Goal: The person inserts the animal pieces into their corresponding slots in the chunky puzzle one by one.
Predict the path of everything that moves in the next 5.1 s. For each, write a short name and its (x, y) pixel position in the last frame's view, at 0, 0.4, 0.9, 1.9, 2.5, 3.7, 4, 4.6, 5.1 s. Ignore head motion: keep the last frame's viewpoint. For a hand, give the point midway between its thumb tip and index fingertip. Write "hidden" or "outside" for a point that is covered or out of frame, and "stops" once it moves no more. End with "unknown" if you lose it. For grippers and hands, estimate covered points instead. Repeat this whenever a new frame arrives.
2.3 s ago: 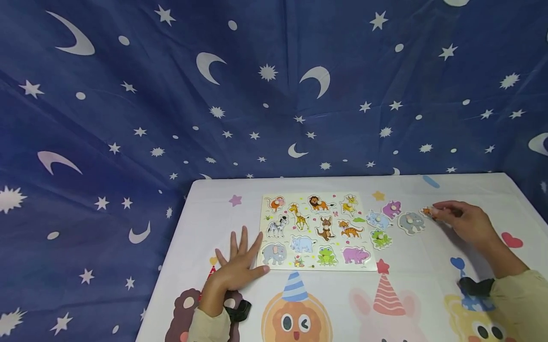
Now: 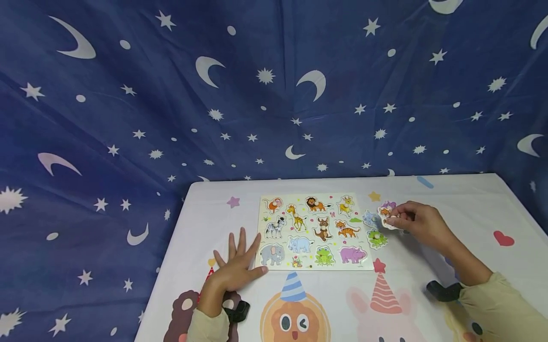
orange tiger puzzle piece: (390, 217) (371, 222) (353, 226) (345, 229) stops
right hand: (390, 220) (372, 226) (352, 228) (343, 230) (344, 230) (344, 231) (343, 232) (349, 221) (379, 210)

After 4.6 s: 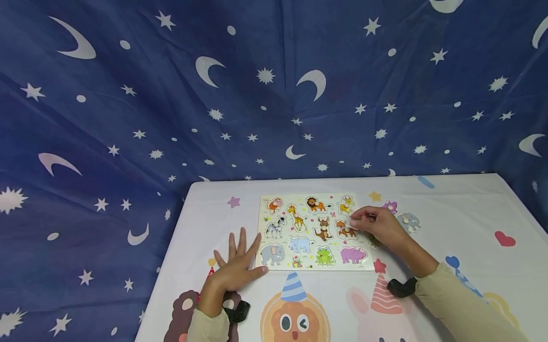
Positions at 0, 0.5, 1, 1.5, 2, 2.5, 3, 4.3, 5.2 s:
gray elephant puzzle piece: (409, 221) (409, 221) (409, 221) (409, 221) (405, 222) (405, 222) (406, 225) (384, 229) (329, 236)
right hand: (350, 221) (380, 210) (394, 214) (399, 216) (402, 221) (401, 221) (403, 224) (383, 227) (327, 234)

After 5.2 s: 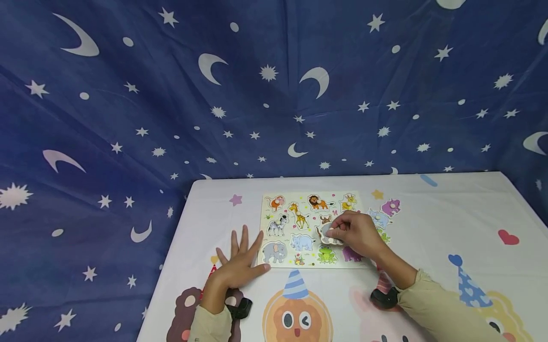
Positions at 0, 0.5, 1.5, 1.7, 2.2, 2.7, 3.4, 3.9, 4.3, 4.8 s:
gray elephant puzzle piece: (331, 234) (304, 242) (275, 252) stops
right hand: (329, 232) (301, 241) (272, 250) (272, 250) (272, 251) (271, 252) (270, 251) (286, 236) (325, 226) (367, 223)

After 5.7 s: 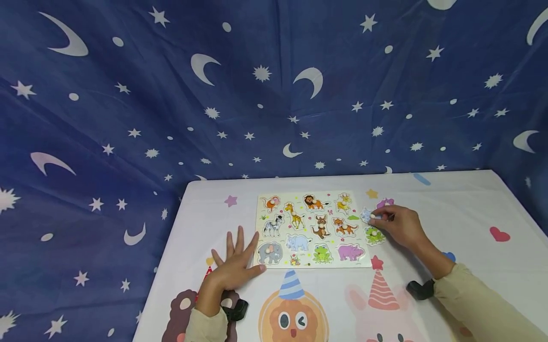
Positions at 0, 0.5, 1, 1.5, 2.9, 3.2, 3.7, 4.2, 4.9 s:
light blue rhino puzzle piece: (368, 217) (368, 216) (369, 217) (368, 216) (340, 227) (329, 229) (309, 235) (297, 240) (294, 242)
right hand: (371, 219) (371, 218) (371, 219) (372, 219) (342, 228) (329, 231) (311, 237) (298, 242) (294, 245)

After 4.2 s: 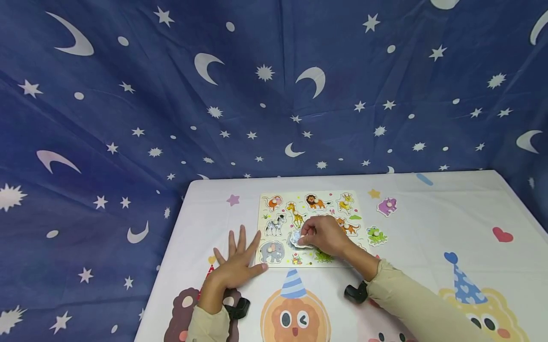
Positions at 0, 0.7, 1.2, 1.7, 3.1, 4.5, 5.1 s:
right hand: (300, 241) (296, 244) (296, 245) (296, 244) (367, 219) (373, 235) (377, 235)

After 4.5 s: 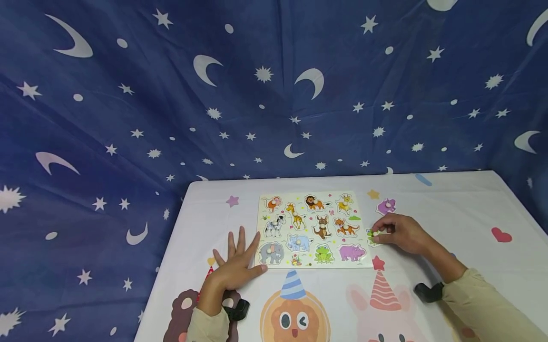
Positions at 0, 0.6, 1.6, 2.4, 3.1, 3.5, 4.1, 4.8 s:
green frog puzzle piece: (374, 237) (376, 235) (362, 236) (324, 250) stops
right hand: (372, 235) (377, 236) (362, 235) (323, 250) (320, 254) (321, 255) (320, 255) (341, 230)

